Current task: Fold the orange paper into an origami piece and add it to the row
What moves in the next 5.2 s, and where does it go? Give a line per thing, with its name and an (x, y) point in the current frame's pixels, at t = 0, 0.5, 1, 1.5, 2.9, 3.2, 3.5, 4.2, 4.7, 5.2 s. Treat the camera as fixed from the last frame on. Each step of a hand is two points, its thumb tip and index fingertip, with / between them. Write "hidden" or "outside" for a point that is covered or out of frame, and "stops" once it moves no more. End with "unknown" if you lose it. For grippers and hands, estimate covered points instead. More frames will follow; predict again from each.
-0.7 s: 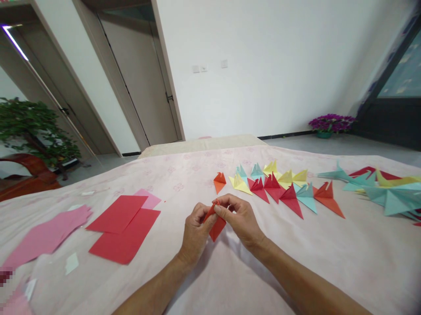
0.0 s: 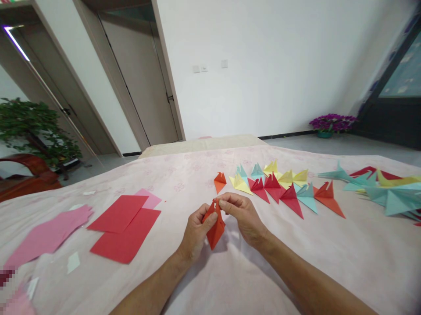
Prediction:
orange origami paper: (214, 226) (212, 230) (210, 232) (209, 231) (212, 216) (210, 214) (212, 213) (219, 201) (205, 207) (213, 216)
left hand: (218, 212)/(218, 218) (218, 212)/(219, 217) (217, 211)/(220, 215) (219, 214)/(217, 217) (211, 207)/(213, 207) (211, 207)/(211, 212) (210, 205)/(210, 214) (220, 214)/(215, 226) (213, 207)/(215, 208) (213, 207)/(212, 207)
right hand: (218, 201)/(216, 204) (216, 206)/(217, 205) (218, 206)/(220, 205) (221, 199)/(222, 203) (215, 208)/(220, 211) (214, 209)/(218, 216) (214, 208)/(221, 216) (222, 199)/(225, 207) (213, 219)/(212, 220) (216, 206)/(217, 213)

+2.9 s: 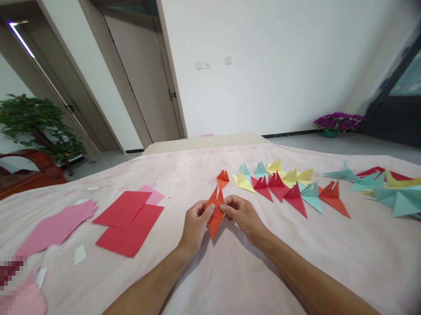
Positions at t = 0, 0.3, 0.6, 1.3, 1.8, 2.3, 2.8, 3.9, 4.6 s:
orange origami paper: (215, 213) (214, 211) (216, 210) (223, 198) (209, 204) (217, 213) (216, 220) (214, 227) (215, 227)
left hand: (215, 204)/(217, 205) (214, 204)/(214, 209) (213, 202)/(214, 211) (224, 211)/(219, 224) (216, 204)/(218, 205) (217, 204)/(216, 204) (214, 203)/(214, 210) (211, 199)/(208, 207) (210, 202)/(210, 202)
right hand: (219, 206)/(223, 208) (217, 206)/(221, 213) (218, 205)/(225, 213) (226, 196)/(229, 205) (216, 216)/(216, 217) (220, 203)/(221, 210) (216, 208)/(220, 216) (219, 215)/(220, 224) (220, 214)/(219, 221)

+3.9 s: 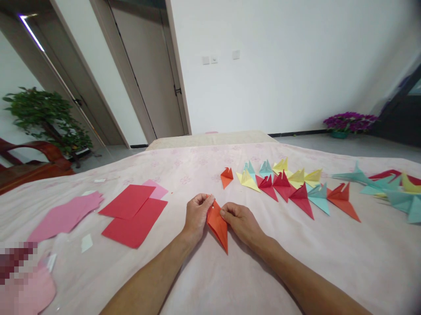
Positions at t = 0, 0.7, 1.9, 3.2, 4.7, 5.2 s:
orange origami paper: (218, 224) (219, 223) (224, 225) (220, 218) (229, 213) (228, 213)
left hand: (215, 196)/(212, 204) (214, 199)/(214, 199) (217, 197)/(217, 200) (212, 194)/(211, 196) (226, 222)/(229, 206) (222, 221)/(229, 215)
right hand: (223, 212)/(223, 220) (224, 211)/(223, 218) (221, 202)/(219, 202) (219, 204)/(222, 199) (232, 206)/(230, 202) (236, 212)/(230, 213)

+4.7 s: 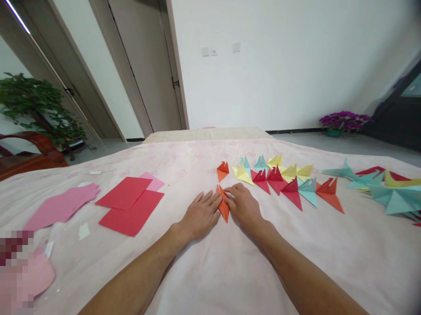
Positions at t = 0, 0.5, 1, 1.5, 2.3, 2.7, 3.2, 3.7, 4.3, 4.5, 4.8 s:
left hand: (220, 213)/(224, 198) (216, 212)/(223, 207) (220, 205)/(222, 204) (219, 202)/(221, 203) (217, 197)/(215, 201) (219, 195)/(214, 200) (219, 196)/(214, 197) (220, 197)/(226, 192) (223, 198)/(224, 186) (221, 198)/(223, 186) (217, 199)/(223, 187)
right hand: (227, 198)/(225, 195) (230, 204)/(224, 205) (229, 203)/(226, 205) (232, 200)/(228, 202) (227, 195)/(230, 200) (228, 194)/(231, 200) (228, 196)/(229, 195) (226, 197)/(228, 201) (225, 199)/(229, 202) (228, 200)/(228, 199) (219, 209)/(215, 198)

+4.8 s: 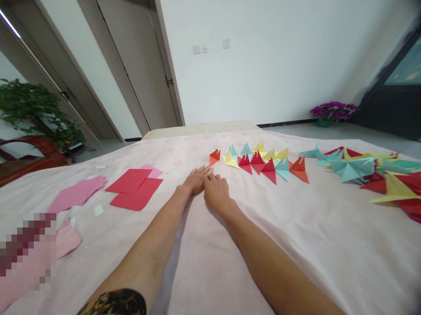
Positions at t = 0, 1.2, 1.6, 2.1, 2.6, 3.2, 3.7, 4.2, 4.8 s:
orange origami paper: (213, 184) (214, 184) (214, 183) (214, 183) (214, 181) (212, 169) (209, 166) (212, 180) (215, 187)
left hand: (208, 180)/(213, 171) (212, 178)/(213, 169) (210, 174)/(211, 167) (206, 163)/(211, 163) (211, 176)/(212, 170) (211, 171)/(208, 164) (205, 166)/(203, 168) (209, 175)/(211, 176) (210, 188)/(215, 185)
right hand: (208, 185)/(206, 178) (214, 174)/(213, 172) (219, 175)/(215, 169) (226, 177)/(218, 173) (220, 177)/(218, 173) (214, 173)/(216, 176) (215, 172)/(215, 159) (218, 176)/(211, 176) (223, 183)/(212, 182)

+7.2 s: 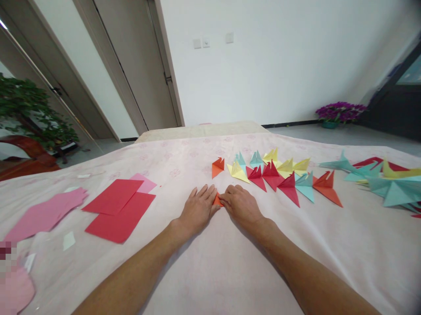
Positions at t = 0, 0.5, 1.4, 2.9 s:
orange origami paper: (217, 200) (218, 199) (220, 209) (219, 207)
left hand: (220, 205)/(218, 191) (214, 199)/(213, 183) (225, 218)/(218, 190) (212, 198)/(213, 198)
right hand: (222, 201)/(222, 204) (227, 194)/(224, 195) (225, 209)/(223, 202) (220, 195)/(220, 196)

